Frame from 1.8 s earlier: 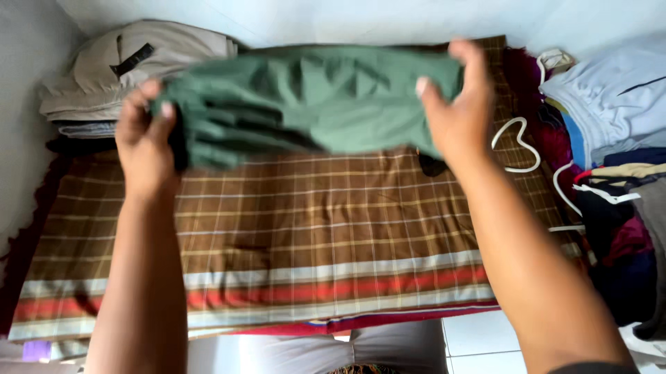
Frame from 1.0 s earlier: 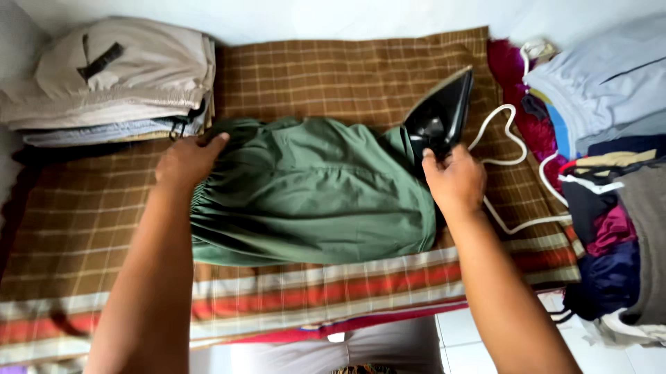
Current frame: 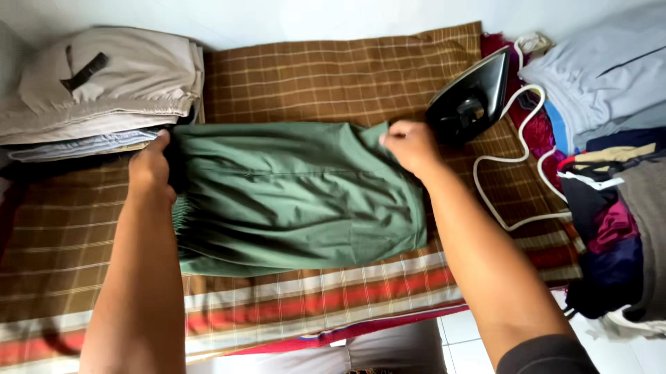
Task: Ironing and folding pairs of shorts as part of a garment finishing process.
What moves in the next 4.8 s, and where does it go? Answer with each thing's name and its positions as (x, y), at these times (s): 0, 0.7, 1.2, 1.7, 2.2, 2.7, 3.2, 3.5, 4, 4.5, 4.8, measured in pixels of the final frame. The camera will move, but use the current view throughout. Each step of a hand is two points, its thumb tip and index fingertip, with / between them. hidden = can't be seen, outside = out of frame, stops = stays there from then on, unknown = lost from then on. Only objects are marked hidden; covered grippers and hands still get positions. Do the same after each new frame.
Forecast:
green shorts: (297, 197) (291, 193) (288, 199) (284, 196) (285, 199) (297, 207) (305, 202) (303, 207) (295, 122) (297, 156) (291, 162)
left hand: (164, 128)/(163, 144) (206, 216)/(164, 217) (196, 241)/(152, 217) (164, 232)/(154, 206) (178, 238)/(154, 208) (186, 240)/(132, 206) (201, 155)/(203, 148) (214, 164)/(212, 148) (173, 62)/(163, 37) (201, 221)/(200, 208) (192, 252)/(202, 215)
right hand: (378, 137)/(384, 137) (400, 208)/(419, 218) (411, 185)/(427, 170) (428, 190)/(438, 191) (410, 216)/(413, 218) (442, 221)/(443, 212) (388, 157)/(379, 131) (378, 174)/(386, 160) (398, 79)/(415, 61) (420, 188)/(405, 183) (371, 131)/(357, 125)

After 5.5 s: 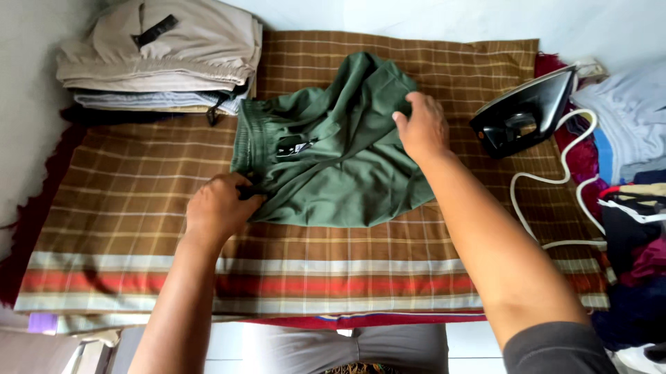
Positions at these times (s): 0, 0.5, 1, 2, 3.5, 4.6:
green shorts: (333, 148) (337, 155) (341, 172) (340, 173) (347, 178) (348, 177)
left hand: (261, 199)/(248, 189) (231, 210)/(227, 173) (233, 206)/(236, 171) (241, 200)/(237, 162) (284, 118)/(276, 110) (296, 98)/(291, 98)
right hand: (396, 116)/(408, 100) (424, 125)/(428, 115) (453, 203)/(456, 201) (433, 220)/(434, 214) (398, 159)/(412, 139) (392, 150)/(409, 127)

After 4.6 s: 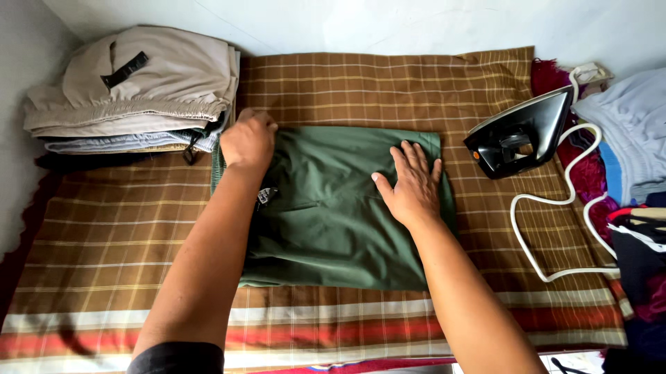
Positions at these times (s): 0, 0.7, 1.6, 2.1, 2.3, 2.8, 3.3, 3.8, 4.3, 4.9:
left hand: (274, 126)/(270, 126) (304, 152)/(298, 124) (301, 153)/(305, 126) (307, 177)/(291, 133) (307, 173)/(309, 139) (308, 150)/(293, 152) (340, 224)/(339, 213) (339, 280)/(338, 276) (237, 170)/(206, 179) (230, 148)/(211, 160)
right hand: (376, 177)/(394, 151) (376, 176)/(394, 150) (377, 176)/(394, 151) (378, 184)/(397, 151) (377, 182)/(396, 150) (377, 182)/(395, 150) (377, 186)/(397, 149) (382, 273)/(386, 227) (415, 172)/(432, 154) (421, 138)/(442, 125)

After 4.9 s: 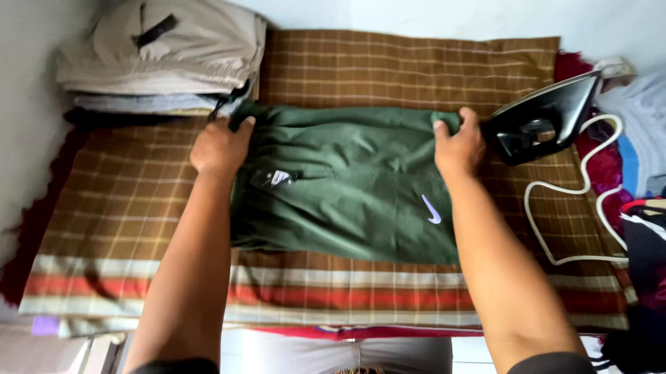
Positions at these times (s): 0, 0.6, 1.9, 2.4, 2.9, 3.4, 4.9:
black corded iron: (540, 121) (540, 121) (540, 121) (540, 121) (540, 121) (540, 121) (442, 174)
left hand: (252, 120)/(231, 132) (241, 115)/(228, 133) (277, 215)/(280, 202) (271, 187)/(276, 187) (291, 213)/(297, 188) (309, 228)/(304, 187) (398, 206)/(387, 156)
right hand: (440, 122)/(462, 110) (442, 116)/(462, 110) (393, 149)/(410, 125) (393, 148)/(410, 125) (393, 149)/(409, 126) (440, 135)/(455, 120) (435, 146)/(462, 137)

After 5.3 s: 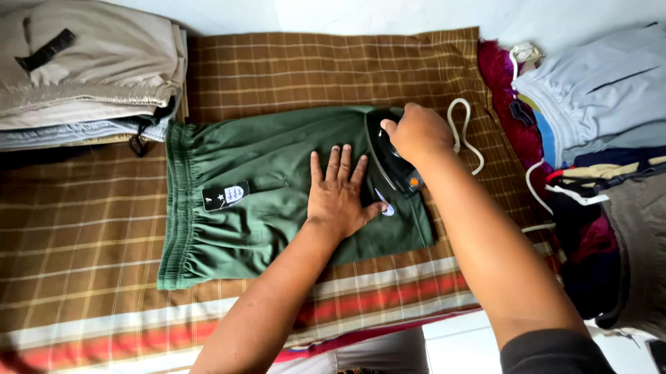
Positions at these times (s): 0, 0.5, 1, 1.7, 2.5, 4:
black corded iron: (395, 151) (399, 150) (394, 145) (409, 209) (390, 226) (310, 239)
left hand: (387, 207)/(364, 160) (388, 206)/(363, 159) (379, 196)/(363, 159) (376, 194)/(362, 159) (344, 188)/(347, 156) (198, 249)/(166, 251)
right hand: (386, 121)/(410, 115) (389, 118)/(416, 118) (385, 112)/(403, 121) (399, 179)/(422, 179) (374, 217)/(391, 217) (300, 240)/(312, 227)

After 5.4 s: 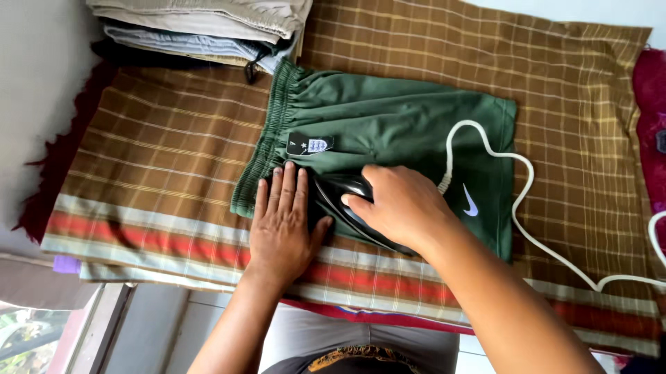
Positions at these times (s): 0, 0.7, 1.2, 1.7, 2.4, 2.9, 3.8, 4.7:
black corded iron: (366, 208) (330, 207) (301, 203) (288, 191) (268, 189) (269, 189) (315, 205) (397, 216)
left hand: (333, 222)/(302, 171) (295, 224)/(253, 161) (245, 218)/(201, 167) (246, 215)/(203, 164) (207, 218)/(170, 179) (207, 213)/(172, 177) (269, 194)/(256, 155) (308, 203)/(284, 165)
right hand: (353, 199)/(373, 200) (317, 211)/(343, 207) (288, 201)/(312, 193) (263, 181)/(288, 172) (240, 178)/(263, 169) (235, 176)/(260, 171) (283, 195)/(305, 191) (379, 209)/(401, 207)

